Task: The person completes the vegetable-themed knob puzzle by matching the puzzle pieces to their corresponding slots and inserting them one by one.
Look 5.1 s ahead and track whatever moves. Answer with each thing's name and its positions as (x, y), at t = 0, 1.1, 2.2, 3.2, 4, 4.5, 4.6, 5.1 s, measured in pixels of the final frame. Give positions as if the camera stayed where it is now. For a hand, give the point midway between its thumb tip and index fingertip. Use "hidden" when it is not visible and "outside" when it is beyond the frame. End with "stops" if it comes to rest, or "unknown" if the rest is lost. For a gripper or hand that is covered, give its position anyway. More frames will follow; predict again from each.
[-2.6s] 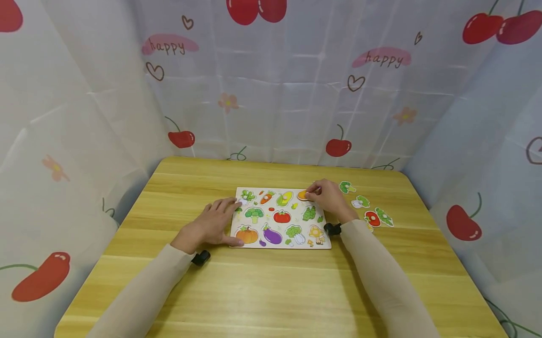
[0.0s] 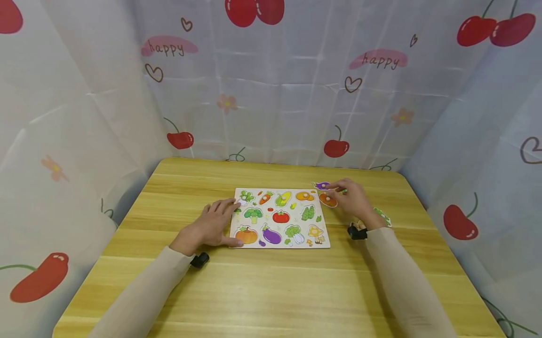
green broccoli puzzle piece: (344, 187) (344, 187) (340, 192) (338, 189) (312, 191) (289, 199) (284, 200) (266, 207)
right hand: (330, 190) (362, 197) (344, 193) (343, 190) (317, 192) (293, 201) (289, 202) (270, 209)

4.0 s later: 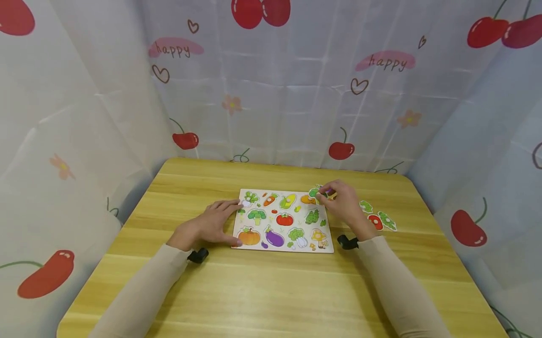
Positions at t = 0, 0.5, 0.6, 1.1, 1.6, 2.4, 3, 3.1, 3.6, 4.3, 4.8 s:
green broccoli puzzle piece: (316, 193) (292, 201) (288, 202) (269, 209) (255, 213) stops
right hand: (321, 195) (297, 203) (292, 204) (273, 210) (259, 213) (257, 216) (256, 215) (256, 216) (257, 214) (280, 204) (304, 202)

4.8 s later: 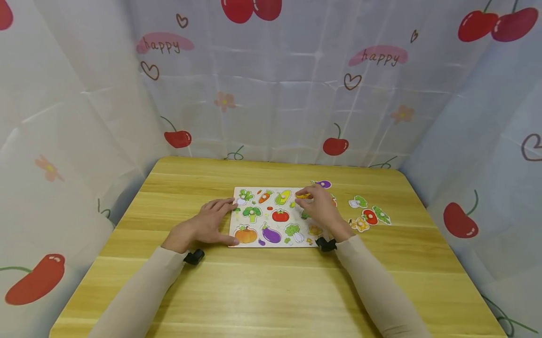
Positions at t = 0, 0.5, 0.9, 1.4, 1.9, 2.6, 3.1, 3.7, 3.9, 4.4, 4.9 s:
red tomato puzzle piece: (370, 217) (370, 217) (370, 217) (370, 217) (369, 216) (368, 216) (360, 212) (333, 210) (324, 210) (301, 211) (284, 214)
right hand: (299, 199) (331, 201) (353, 207) (368, 216) (371, 217) (371, 216) (363, 211) (337, 209) (329, 209) (304, 211) (285, 214)

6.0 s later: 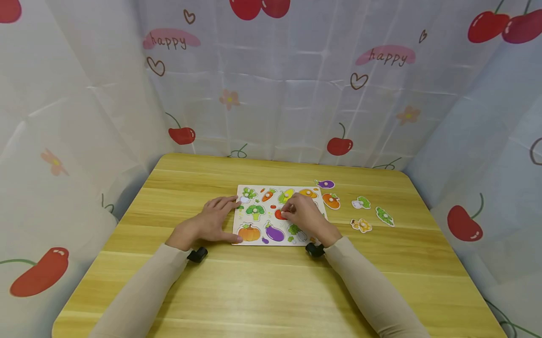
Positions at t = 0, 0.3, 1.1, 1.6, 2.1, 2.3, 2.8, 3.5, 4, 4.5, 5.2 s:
right hand: (283, 215) (283, 214) (284, 215) (293, 210) (312, 201) (321, 200) (349, 204) (385, 214) stops

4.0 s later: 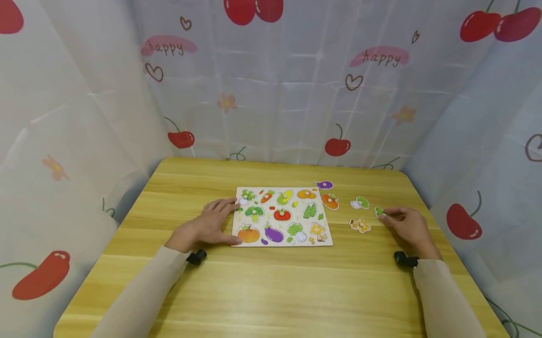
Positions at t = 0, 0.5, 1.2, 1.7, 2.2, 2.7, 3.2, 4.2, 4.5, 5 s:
green pea pod puzzle piece: (382, 214) (382, 215) (381, 215) (378, 214) (372, 209) (362, 210) (346, 211) (317, 212) (312, 212) (311, 213)
right hand: (384, 215) (385, 216) (386, 216) (384, 212) (377, 209) (366, 208) (349, 208) (323, 210) (316, 210) (313, 210)

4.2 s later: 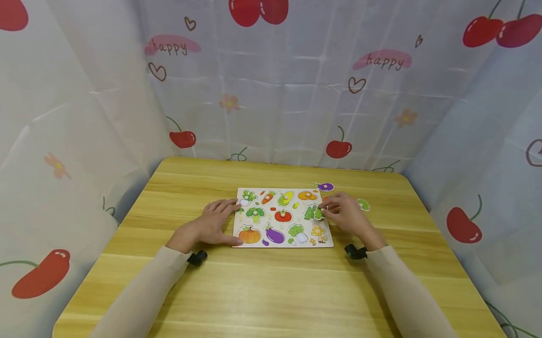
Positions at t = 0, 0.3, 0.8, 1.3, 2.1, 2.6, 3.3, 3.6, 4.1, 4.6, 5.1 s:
right hand: (324, 211) (317, 211) (314, 211) (313, 212) (312, 212) (312, 212) (323, 205) (327, 203) (330, 202) stops

